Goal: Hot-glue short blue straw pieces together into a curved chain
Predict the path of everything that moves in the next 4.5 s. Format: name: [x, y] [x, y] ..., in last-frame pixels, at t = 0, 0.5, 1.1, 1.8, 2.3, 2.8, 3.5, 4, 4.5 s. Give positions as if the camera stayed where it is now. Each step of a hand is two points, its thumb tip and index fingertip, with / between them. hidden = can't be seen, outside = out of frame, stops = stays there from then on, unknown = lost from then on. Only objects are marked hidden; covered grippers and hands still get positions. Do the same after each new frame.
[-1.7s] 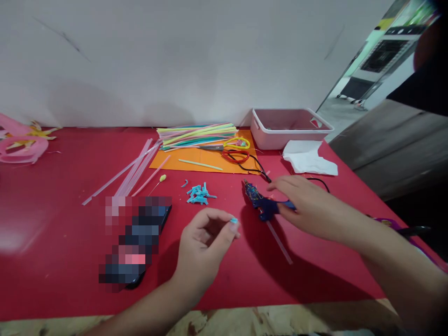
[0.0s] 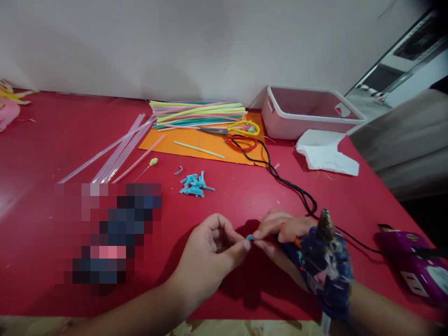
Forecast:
blue hot glue gun: [326, 266] [328, 263] [314, 224] [295, 228] [308, 223] [311, 226] [309, 220] [325, 240] [331, 245]
short curved blue piece: [250, 238] [252, 234] [229, 214] [238, 220] [251, 239] [252, 238] [259, 240] [255, 237] [259, 240]
left hand: [260, 244]/[231, 241] [258, 241]/[248, 255] [239, 218]/[229, 226] [244, 225]/[236, 234] [241, 244]/[242, 253] [248, 248]/[249, 244] [257, 243]/[256, 242] [264, 247]/[242, 235] [265, 239]/[253, 246]
right hand: [258, 238]/[263, 243] [260, 233]/[269, 236] [288, 239]/[283, 230] [275, 240]/[282, 240] [265, 241]/[272, 232] [259, 235]/[272, 232] [262, 237]/[272, 236] [255, 243]/[271, 234] unknown

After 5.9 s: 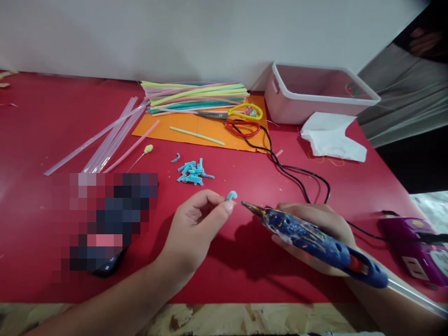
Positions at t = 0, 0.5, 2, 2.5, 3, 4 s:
short curved blue piece: [232, 195] [237, 201] [237, 204] [237, 204] [238, 204] [234, 203]
left hand: [233, 203]/[225, 216] [233, 209]/[227, 222] [236, 212]/[227, 228] [237, 213]/[227, 226] [238, 214]/[228, 227] [234, 208]/[221, 229]

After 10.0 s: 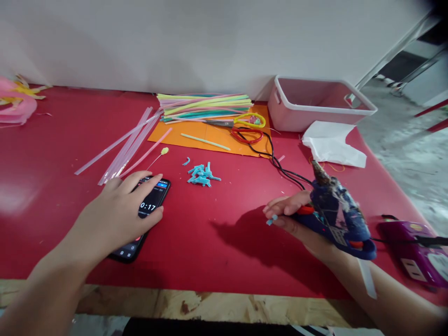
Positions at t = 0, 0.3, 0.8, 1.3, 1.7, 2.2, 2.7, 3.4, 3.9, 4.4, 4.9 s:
blue hot glue gun: [339, 215] [338, 214] [334, 197] [319, 215] [307, 228] [304, 207] [311, 206] [320, 214] [294, 231] stops
short curved blue piece: [272, 219] [271, 218] [267, 209] [243, 203] [235, 194] [253, 212] [255, 212] [247, 198] [242, 193] stops
black smartphone: [140, 218] [160, 270] [169, 263] stops
left hand: [158, 203]/[161, 177] [177, 236]/[175, 205] [268, 217]/[265, 224] [248, 206]/[238, 216] [232, 197]/[233, 206] [243, 219]/[242, 226] [249, 219]/[242, 225] [246, 208]/[241, 210] [244, 200]/[235, 205] [243, 201]/[237, 205] [239, 202]/[237, 205]
right hand: [275, 216]/[288, 217] [274, 216]/[288, 215] [269, 208]/[283, 206] unknown

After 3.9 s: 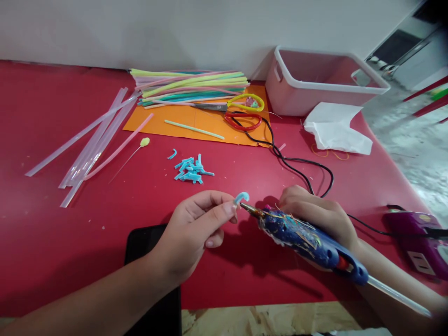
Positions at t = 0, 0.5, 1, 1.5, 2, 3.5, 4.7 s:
blue hot glue gun: [307, 240] [301, 236] [303, 238] [304, 243] [303, 240] [351, 222] [366, 223]
short curved blue piece: [242, 196] [243, 198] [245, 199] [245, 203] [246, 202] [255, 212] [266, 227]
left hand: [244, 206]/[233, 212] [244, 208]/[235, 213] [238, 209]/[235, 213] [238, 214]/[234, 219] [239, 212]/[235, 219] [243, 224]/[239, 235] [269, 235]/[258, 242]
right hand: [284, 237]/[277, 228] [274, 236]/[273, 228] [277, 233]/[274, 227] [283, 233]/[273, 228] [281, 233]/[274, 225] [274, 219]/[285, 222] [274, 219]/[297, 227]

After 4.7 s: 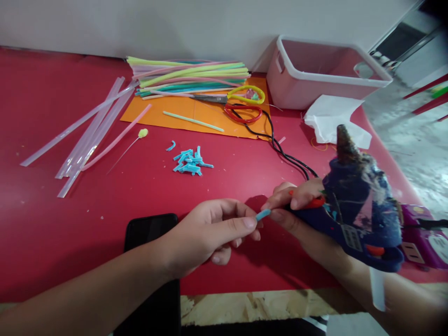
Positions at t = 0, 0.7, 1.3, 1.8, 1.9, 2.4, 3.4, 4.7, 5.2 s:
blue hot glue gun: [362, 207] [334, 212] [295, 232] [294, 231] [295, 231] [299, 231] stops
short curved blue piece: [263, 215] [249, 196] [244, 188] [243, 187] [243, 187] [242, 188] [242, 193] [242, 190] [240, 194]
left hand: [267, 222]/[255, 229] [242, 203]/[239, 208] [238, 196]/[237, 200] [235, 196]/[235, 200] [235, 197]/[235, 199] [235, 198]/[235, 199] [237, 199]/[234, 201] stops
right hand: [271, 207]/[294, 214] [277, 204]/[286, 208] [277, 223]/[271, 216] [276, 219]/[269, 216] [276, 218]/[269, 215] [277, 218]/[273, 215] [274, 215]/[273, 214] [280, 220]/[271, 216] [279, 214]/[275, 214]

